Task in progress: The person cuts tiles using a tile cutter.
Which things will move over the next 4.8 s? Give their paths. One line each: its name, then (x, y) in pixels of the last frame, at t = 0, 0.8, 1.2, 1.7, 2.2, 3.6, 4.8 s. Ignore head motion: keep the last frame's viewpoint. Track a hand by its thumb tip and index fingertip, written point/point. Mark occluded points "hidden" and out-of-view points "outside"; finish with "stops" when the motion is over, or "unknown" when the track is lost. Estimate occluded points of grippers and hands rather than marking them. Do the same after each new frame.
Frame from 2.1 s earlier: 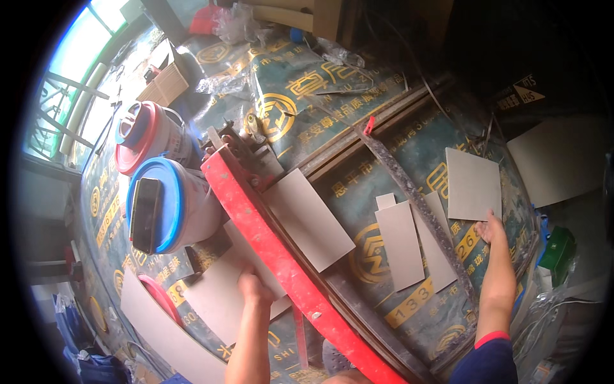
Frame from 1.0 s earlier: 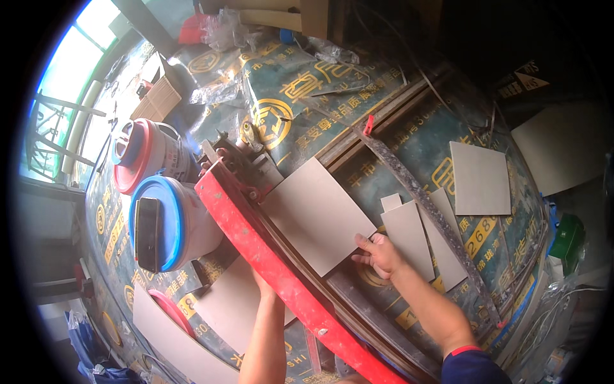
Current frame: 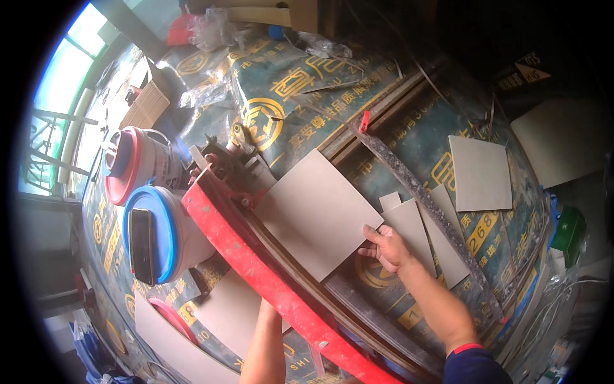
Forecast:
speckled metal guide bar with red clamps: (434, 208) (434, 208) (434, 208) (434, 208) (434, 208) (434, 208) (426, 242)
left hand: (281, 260)/(285, 260) (284, 263)/(280, 261) (281, 261)/(274, 258) (281, 266)/(272, 261) (267, 271)/(259, 264) (275, 286)/(276, 261) (419, 221)/(416, 215)
right hand: (367, 227)/(364, 231) (370, 222)/(367, 224) (359, 224)/(351, 219) (359, 224)/(352, 217) (353, 232)/(344, 235) (503, 310)/(505, 307) (494, 323)/(492, 321)

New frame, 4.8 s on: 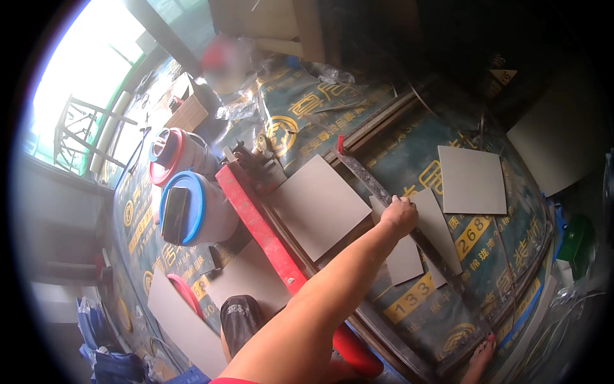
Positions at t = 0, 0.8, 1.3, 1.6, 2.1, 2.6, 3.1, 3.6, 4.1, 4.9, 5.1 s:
speckled metal guide bar with red clamps: (425, 244) (428, 241) (422, 244) (411, 249) (421, 261) (421, 262) (418, 261) (416, 260) (413, 259) stops
left hand: (412, 219)/(411, 214) (413, 221)/(413, 213) (406, 222)/(406, 214) (387, 205)/(388, 205) (384, 203)/(397, 202) (385, 204)/(398, 202) stops
right hand: (495, 336)/(494, 335) (498, 338)/(496, 338) (491, 342)/(490, 339) (488, 334)/(489, 329) (489, 339)/(486, 339) (489, 341)/(485, 340) (487, 342)/(484, 341) (486, 343)/(484, 341) (486, 343)/(483, 341) (495, 343)/(488, 345) (497, 343)/(491, 348)

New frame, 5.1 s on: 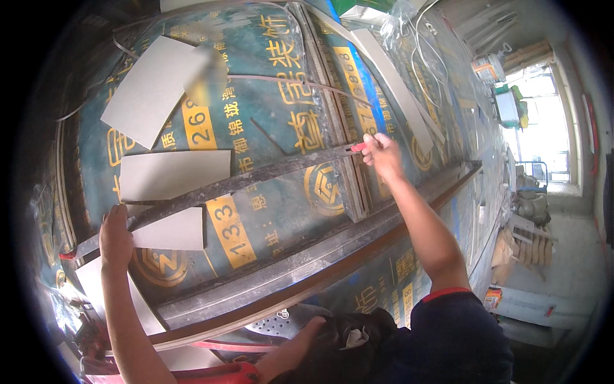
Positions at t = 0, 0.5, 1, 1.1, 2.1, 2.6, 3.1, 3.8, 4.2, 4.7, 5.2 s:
square beige tile: (94, 288) (94, 288) (94, 288) (94, 288) (104, 306) (107, 304) (107, 303) (106, 303) (109, 298) stops
speckled metal guide bar with red clamps: (211, 190) (218, 181) (218, 181) (209, 182) (141, 222) (146, 217) (140, 218) (133, 224) stops
left hand: (120, 228)/(124, 215) (136, 222)/(130, 207) (154, 379)/(155, 376) (158, 370)/(157, 367) (157, 339)/(139, 340) (165, 335)/(148, 338) (170, 334)/(148, 338) (159, 331)/(137, 330) (158, 336)/(148, 332) (167, 332)/(152, 330) (158, 338)/(154, 335)
right hand: (365, 136)/(366, 145) (280, 124)/(287, 124) (87, 249)/(85, 232) (86, 253)/(83, 233) (118, 255)/(127, 248) (85, 255)/(84, 234) (83, 255)/(87, 237) (124, 264)/(123, 262) (126, 256)/(128, 259) (122, 256)/(124, 258) (121, 256)/(122, 256)

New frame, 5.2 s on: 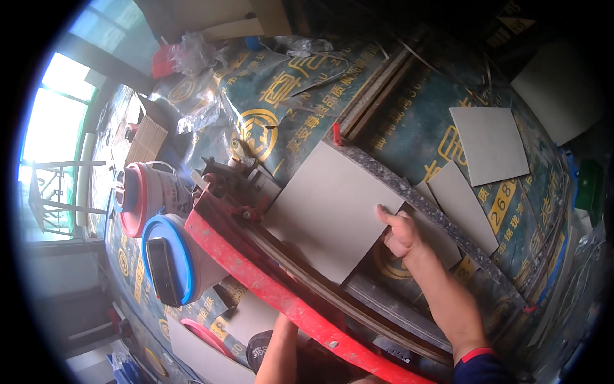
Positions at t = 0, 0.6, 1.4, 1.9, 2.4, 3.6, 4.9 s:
square beige tile: (331, 211) (330, 210) (343, 205) stops
red tile cutter handle: (282, 301) (282, 301) (311, 291) (421, 301) (438, 283) (336, 282) (319, 293)
left hand: (303, 276)/(298, 268) (311, 279)/(295, 261) (304, 272)/(280, 255) (317, 267)/(283, 243) (330, 268)/(290, 240) (335, 259)/(309, 258) (347, 311)/(333, 278)
right hand: (381, 207)/(372, 204) (382, 207)/(372, 206) (361, 383)/(387, 340) outside/(492, 368) (460, 380)/(465, 364) (436, 369)/(444, 353) (405, 362)/(421, 343)

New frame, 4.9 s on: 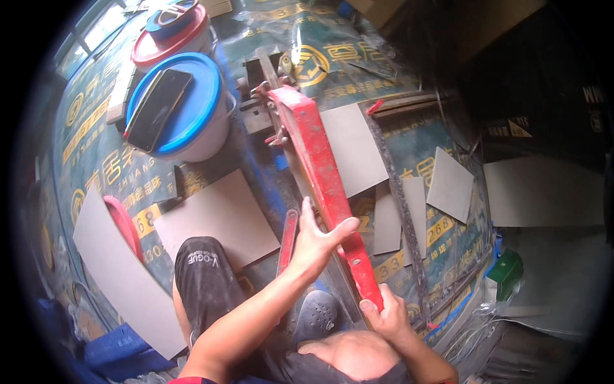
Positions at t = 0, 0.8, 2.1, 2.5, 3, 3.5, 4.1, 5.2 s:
square beige tile: (347, 152) (347, 152) (347, 152) (339, 157) (383, 152) (458, 214) (441, 189) (454, 189)
red tile cutter handle: (334, 197) (333, 181) (339, 197) (346, 200) stops
left hand: (353, 221)/(326, 201) (378, 222)/(323, 202) (308, 192)/(301, 192) (310, 181)/(293, 178) (302, 180)/(283, 177) (292, 181)/(280, 178) (237, 212)/(221, 207) (151, 267)/(139, 255)
right hand: (363, 302)/(372, 292) (405, 290)/(415, 276) (399, 297)/(388, 290) (381, 171)/(362, 173) (405, 179)/(389, 172) (470, 237)/(464, 230) (451, 211)/(443, 215) (463, 201)/(453, 200)

